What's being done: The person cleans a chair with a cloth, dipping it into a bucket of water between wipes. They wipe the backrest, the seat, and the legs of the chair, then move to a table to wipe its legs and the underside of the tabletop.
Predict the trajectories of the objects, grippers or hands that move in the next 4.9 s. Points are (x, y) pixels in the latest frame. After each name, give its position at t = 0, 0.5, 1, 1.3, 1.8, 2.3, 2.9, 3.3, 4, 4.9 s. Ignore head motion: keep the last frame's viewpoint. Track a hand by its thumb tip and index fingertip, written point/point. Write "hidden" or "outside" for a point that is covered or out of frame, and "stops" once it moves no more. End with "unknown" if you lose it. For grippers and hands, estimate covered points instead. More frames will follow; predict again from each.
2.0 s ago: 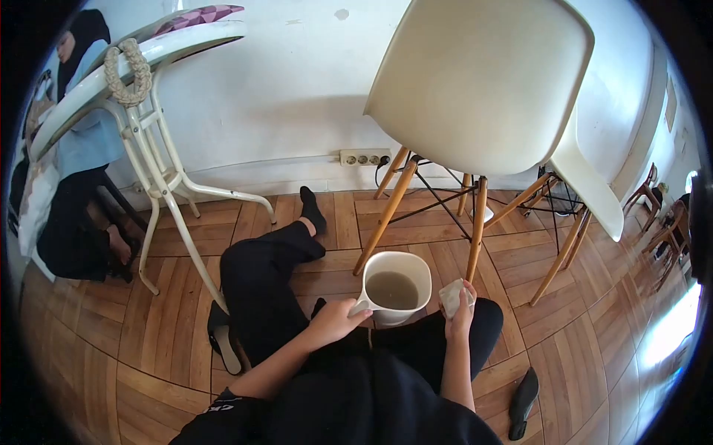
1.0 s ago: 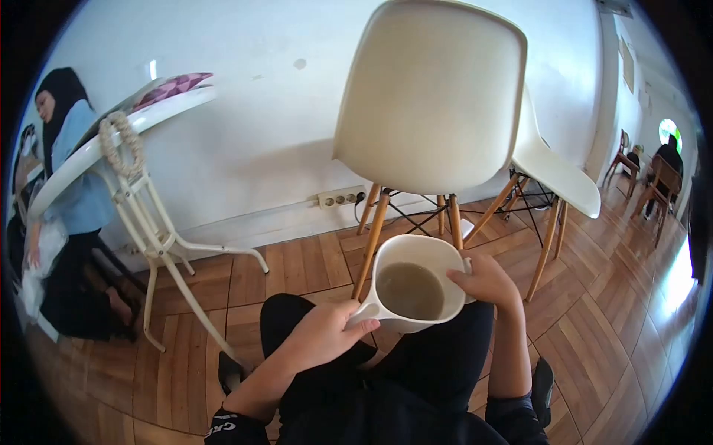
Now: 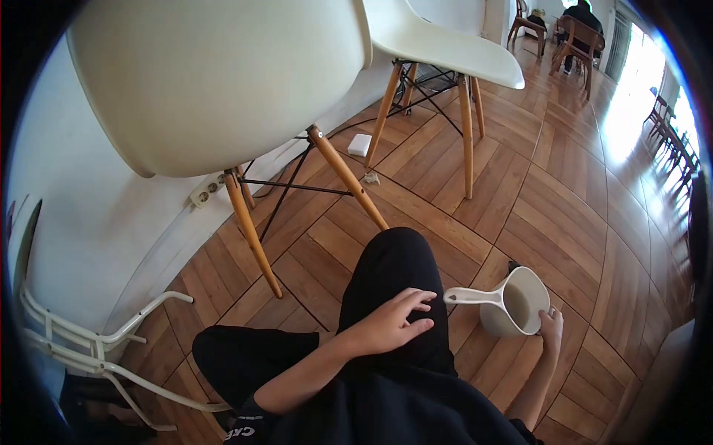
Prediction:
white plastic water dipper: (517, 303) (492, 283) (486, 272) (486, 272) (486, 272) (486, 272) (486, 272) (486, 272) (490, 275) (258, 282)
small white cleaning cloth: (551, 313) (525, 298) (524, 274) (375, 190) (244, 231) (238, 232) (494, 295) hidden hidden (297, 341)
left hand: (431, 322)/(435, 295) (324, 287)/(333, 275) (243, 258)/(252, 251) (240, 258)/(247, 254) (244, 266)/(247, 263) (247, 271)/(249, 269) (252, 269)/(261, 278) (290, 291)/(295, 294) (251, 328)/(254, 326) (161, 328)/(159, 325)
right hand: (540, 310)/(540, 305) (517, 291)/(518, 290) (522, 265)/(529, 264) (375, 197)/(376, 170) (245, 236)/(227, 222) (242, 236)/(236, 227) (505, 270)/(490, 283) (455, 269)/(432, 276) (466, 276)/(464, 277) (291, 334)/(295, 326)

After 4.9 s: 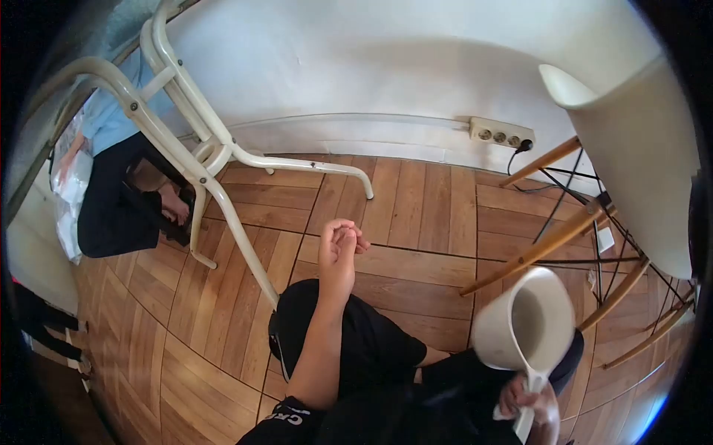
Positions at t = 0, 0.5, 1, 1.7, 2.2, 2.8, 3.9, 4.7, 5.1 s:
white plastic water dipper: (528, 323) (418, 250) (416, 265) stops
small white cleaning cloth: (507, 409) (410, 308) (462, 303) (421, 251) (424, 250) (254, 82) (182, 105) (211, 134) (187, 101)
left hand: (353, 228)/(353, 221) (345, 223)/(345, 219) (368, 215)/(369, 215) (372, 216)/(373, 216) (370, 214)/(372, 214) (375, 212)/(378, 212) (392, 220)/(393, 212) (400, 222)/(395, 210) (392, 215)/(393, 208)
right hand: (512, 402)/(514, 393) (410, 301)/(410, 296) (448, 307)/(455, 297) (412, 254)/(417, 245) (409, 235)/(416, 243) (260, 54)/(251, 66) (185, 99)/(197, 85) (208, 125)/(218, 116) (190, 97)/(201, 85)

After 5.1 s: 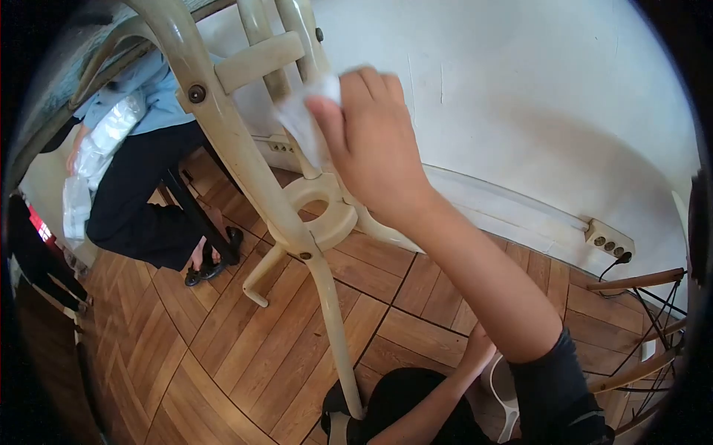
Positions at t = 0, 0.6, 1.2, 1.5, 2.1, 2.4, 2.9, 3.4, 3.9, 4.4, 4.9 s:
small white cleaning cloth: (305, 116) (391, 244) (426, 255) (392, 245) (408, 248) (465, 261) (423, 252) (424, 251) (453, 256) (412, 250) (369, 235)
left hand: (503, 318)/(503, 308) (492, 315)/(493, 315) (492, 317)/(491, 307) (453, 309)/(453, 304) (437, 310)/(441, 303) (434, 311)/(439, 305) (434, 310)/(439, 305) (445, 306)/(451, 302) (443, 306)/(449, 302) (433, 309)/(439, 304) (439, 307)/(446, 302)
right hand: (314, 110)/(337, 95) (397, 235)/(398, 213) (426, 252)/(427, 233) (397, 249)/(398, 226) (410, 254)/(415, 231) (461, 265)/(464, 247) (429, 254)/(430, 239) (434, 239)/(431, 242) (452, 246)/(450, 245) (415, 240)/(412, 227) (373, 234)/(382, 228)

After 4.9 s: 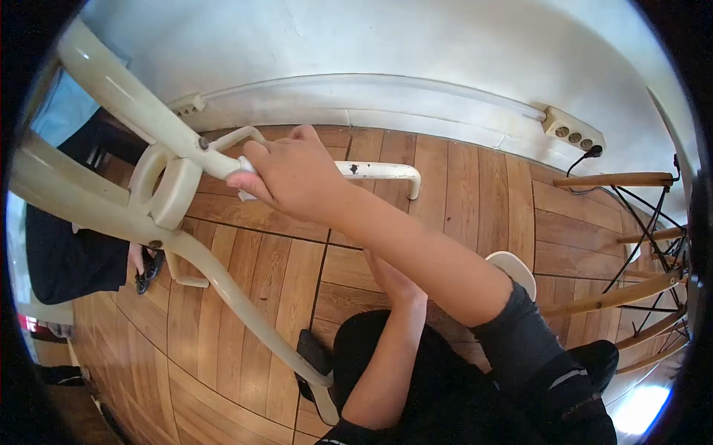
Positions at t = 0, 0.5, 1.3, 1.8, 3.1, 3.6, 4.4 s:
small white cleaning cloth: (246, 178) (394, 172) (398, 168) (258, 173) (397, 172) (415, 191) (405, 171)
right hand: (246, 175)/(264, 163) (392, 157)/(388, 161) (401, 147)/(395, 173) (262, 182)/(282, 164) (386, 185)/(386, 160) (406, 190)/(409, 169) (396, 180)/(396, 161)

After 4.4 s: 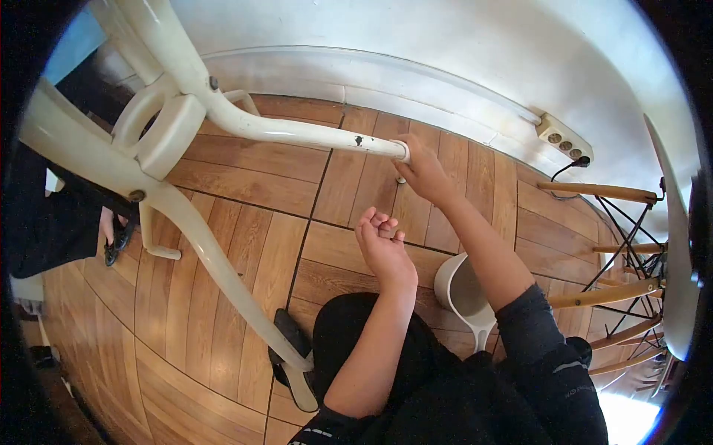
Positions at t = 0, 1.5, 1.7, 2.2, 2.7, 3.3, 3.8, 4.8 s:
small white cleaning cloth: (402, 152) (408, 150) (408, 170) (398, 149) (329, 136) (244, 129) (419, 165) (219, 265)
left hand: (362, 215)/(372, 207) (359, 218)/(369, 207) (361, 216)/(371, 206) (363, 215)/(373, 205) (359, 216)/(371, 207) (360, 214)/(373, 204) (350, 214)/(362, 206) (213, 374)/(218, 365)
right hand: (392, 160)/(395, 141) (400, 161)/(414, 146) (400, 170)/(412, 151) (386, 161)/(391, 135) (311, 157)/(316, 120) (220, 145)/(244, 107) (410, 162)/(408, 143) (204, 271)/(224, 256)

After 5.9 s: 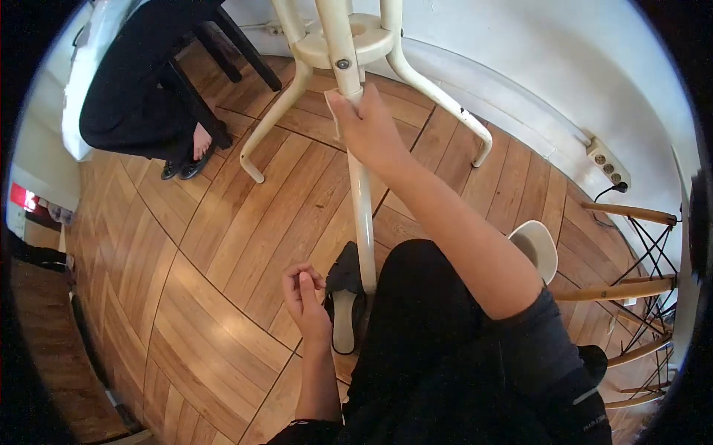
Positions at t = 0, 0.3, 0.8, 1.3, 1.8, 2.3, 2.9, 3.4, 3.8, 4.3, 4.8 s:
small white cleaning cloth: (341, 107) (353, 206) (344, 106) (360, 252) (516, 170) outside (391, 6) outside outside outside (397, 15)
left hand: (303, 269)/(309, 264) (307, 257)/(315, 253) (315, 270)/(322, 265) (351, 274)/(357, 268) (471, 212)/(474, 206) (518, 218)/(515, 217) (515, 210)/(507, 196) (504, 212)/(506, 204) (511, 202)/(510, 195) (512, 207)/(510, 195) (510, 198)/(508, 193)
right hand: (335, 99)/(347, 111) (354, 190)/(344, 192) (333, 104)/(344, 112) (353, 257)/(367, 246) (544, 158)/(512, 147) outside outside outside outside outside outside

